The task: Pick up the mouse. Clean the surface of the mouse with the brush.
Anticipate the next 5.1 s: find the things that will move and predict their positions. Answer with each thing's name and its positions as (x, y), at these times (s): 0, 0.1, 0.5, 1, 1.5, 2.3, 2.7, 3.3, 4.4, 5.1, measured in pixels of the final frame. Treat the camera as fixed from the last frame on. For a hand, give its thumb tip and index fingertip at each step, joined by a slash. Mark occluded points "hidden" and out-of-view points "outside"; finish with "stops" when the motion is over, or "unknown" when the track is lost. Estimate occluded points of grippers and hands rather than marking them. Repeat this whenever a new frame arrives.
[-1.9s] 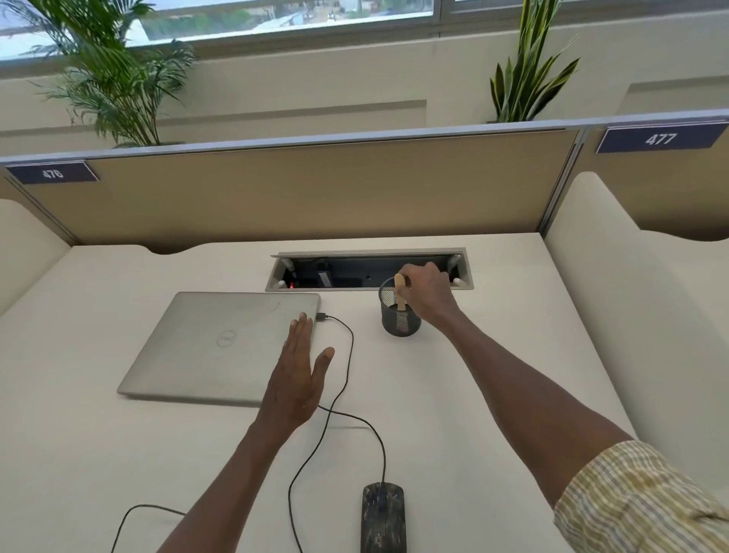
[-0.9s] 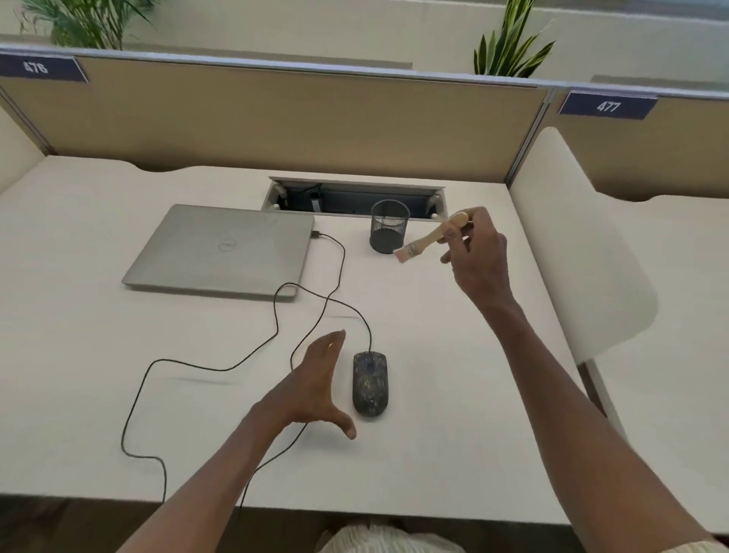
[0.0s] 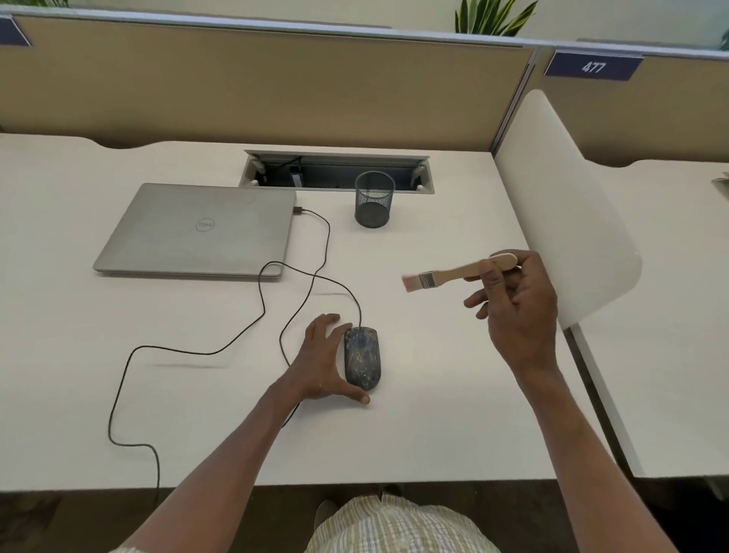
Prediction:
small wooden-handled brush: (460, 273) (457, 275) (456, 286) (449, 349) (467, 483) outside outside outside outside outside
black wired mouse: (362, 358) (362, 358) (357, 355) (345, 382) (336, 464) outside outside outside outside outside
left hand: (374, 399)/(349, 323) (373, 398)/(350, 325) (367, 397)/(345, 325) (349, 444)/(337, 350) outside/(325, 431) outside outside outside outside outside
right hand: (490, 259)/(493, 263) (486, 262)/(489, 267) (484, 275)/(487, 279) (478, 338)/(486, 340) (490, 476)/(506, 462) outside outside outside outside outside

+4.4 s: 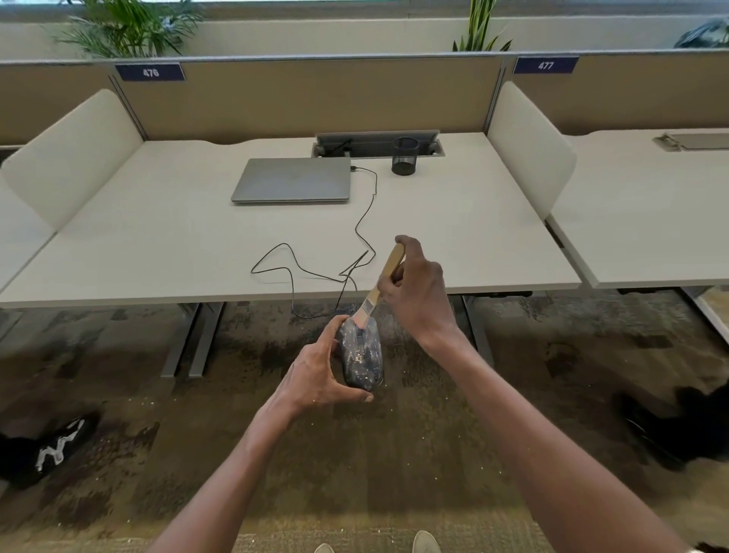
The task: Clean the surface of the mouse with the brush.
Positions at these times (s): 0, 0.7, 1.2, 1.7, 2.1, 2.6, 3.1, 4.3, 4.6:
small wooden-handled brush: (380, 284) (400, 289) (404, 286) (394, 292) (392, 292) (399, 288) (381, 296) (389, 303) (409, 297)
black wired mouse: (361, 352) (365, 351) (362, 350) (362, 346) (359, 343) (356, 344) (359, 337) (358, 334) (354, 332)
left hand: (374, 396)/(348, 313) (378, 394)/(349, 312) (375, 392)/(345, 310) (375, 388)/(342, 308) (374, 385)/(343, 305) (372, 385)/(341, 308) (374, 380)/(340, 299) (374, 375)/(339, 297) (370, 374)/(335, 299)
right hand: (387, 275)/(401, 236) (406, 281)/(422, 241) (408, 278)/(423, 239) (399, 283)/(414, 246) (397, 284)/(413, 244) (403, 281)/(419, 242) (382, 290)/(399, 248) (389, 295)/(415, 252) (409, 291)/(436, 247)

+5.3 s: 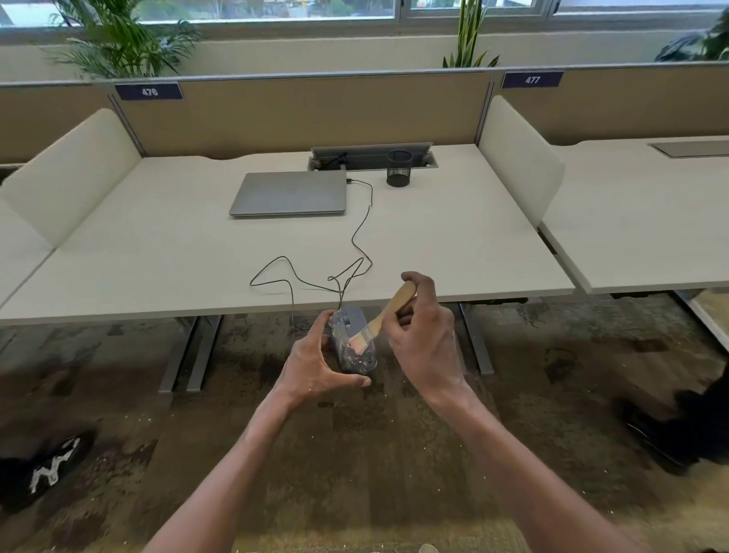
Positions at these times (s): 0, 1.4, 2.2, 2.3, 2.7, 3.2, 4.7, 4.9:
small wooden-handled brush: (384, 316) (400, 324) (403, 331) (400, 334) (409, 328) (403, 300) (376, 291) (378, 285)
black wired mouse: (353, 341) (343, 335) (344, 333) (344, 333) (341, 332) (353, 336) (358, 333) (359, 333)
left hand: (374, 382)/(334, 309) (364, 375)/(324, 308) (363, 372)/(328, 308) (363, 372)/(327, 308) (359, 370)/(325, 308) (368, 379)/(340, 305) (370, 373)/(347, 296) (371, 372)/(344, 295)
right hand: (386, 312)/(403, 274) (400, 319)/(421, 286) (405, 330)/(426, 303) (402, 332)/(422, 307) (417, 328)/(434, 308) (420, 302)/(428, 283) (402, 281)/(382, 272) (398, 272)/(386, 263)

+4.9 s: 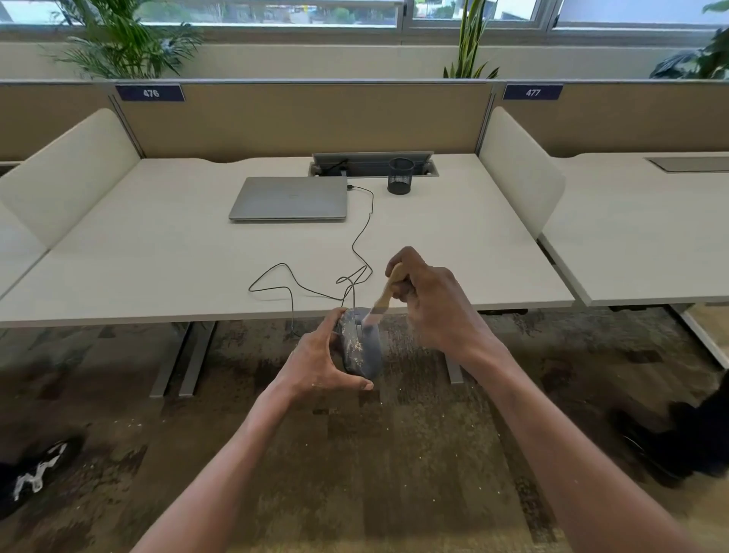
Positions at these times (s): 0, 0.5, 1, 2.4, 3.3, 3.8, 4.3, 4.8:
small wooden-handled brush: (384, 298) (395, 308) (397, 334) (399, 330) (405, 298) (389, 298) (402, 300) (402, 304)
black wired mouse: (361, 344) (357, 341) (347, 330) (339, 324) (365, 349) (383, 353) (383, 352) (377, 345)
left hand: (374, 385)/(347, 305) (372, 380)/(343, 308) (367, 367)/(332, 300) (358, 363)/(323, 296) (376, 397)/(353, 306) (393, 405)/(374, 306) (408, 413)/(363, 313) (398, 379)/(353, 344)
right hand: (404, 284)/(392, 275) (414, 303)/(403, 288) (423, 328)/(407, 318) (426, 331)/(414, 316) (415, 291)/(417, 284) (393, 295)/(395, 291) (402, 297)/(410, 292) (414, 298)/(423, 298)

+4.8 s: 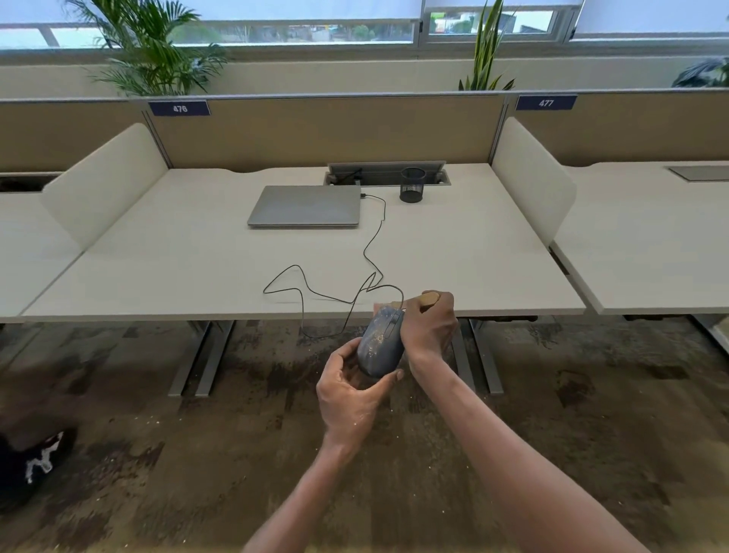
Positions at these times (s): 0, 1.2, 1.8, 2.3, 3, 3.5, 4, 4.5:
small wooden-handled brush: (407, 304) (348, 326) (328, 314) (332, 303) (336, 310) (347, 299) (333, 303) (336, 306)
black wired mouse: (382, 343) (371, 346) (367, 345) (371, 341) (366, 340) (365, 342) (370, 347) (367, 353)
left hand: (400, 374)/(358, 341) (381, 362)/(354, 334) (378, 365)/(353, 353) (375, 367)/(349, 344) (369, 365)/(340, 334) (370, 367)/(343, 333) (371, 374)/(348, 344) (369, 381)/(349, 348)
right hand: (419, 299)/(427, 299) (344, 314)/(329, 275) (325, 296)/(310, 257) (330, 285)/(315, 245) (333, 295)/(316, 259) (350, 282)/(337, 249) (332, 285)/(319, 252) (335, 288)/(324, 256)

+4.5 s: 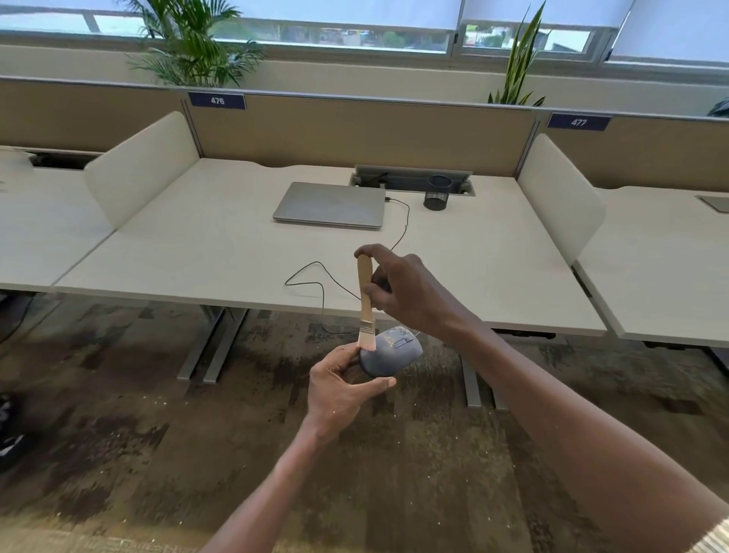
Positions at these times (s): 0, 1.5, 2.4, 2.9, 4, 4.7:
small wooden-handled brush: (366, 302) (401, 301) (384, 304) (383, 303) (385, 304) (388, 298)
black wired mouse: (391, 351) (386, 361) (393, 365) (382, 361) (378, 366) (370, 358)
left hand: (390, 380)/(373, 345) (380, 395)/(361, 350) (384, 400)/(369, 352) (375, 393)/(356, 349) (366, 399)/(356, 351) (364, 386)/(348, 343)
right hand: (367, 284)/(358, 252) (413, 289)/(407, 262) (388, 282)/(379, 251) (387, 286)/(379, 256) (391, 285)/(382, 263) (398, 280)/(389, 260)

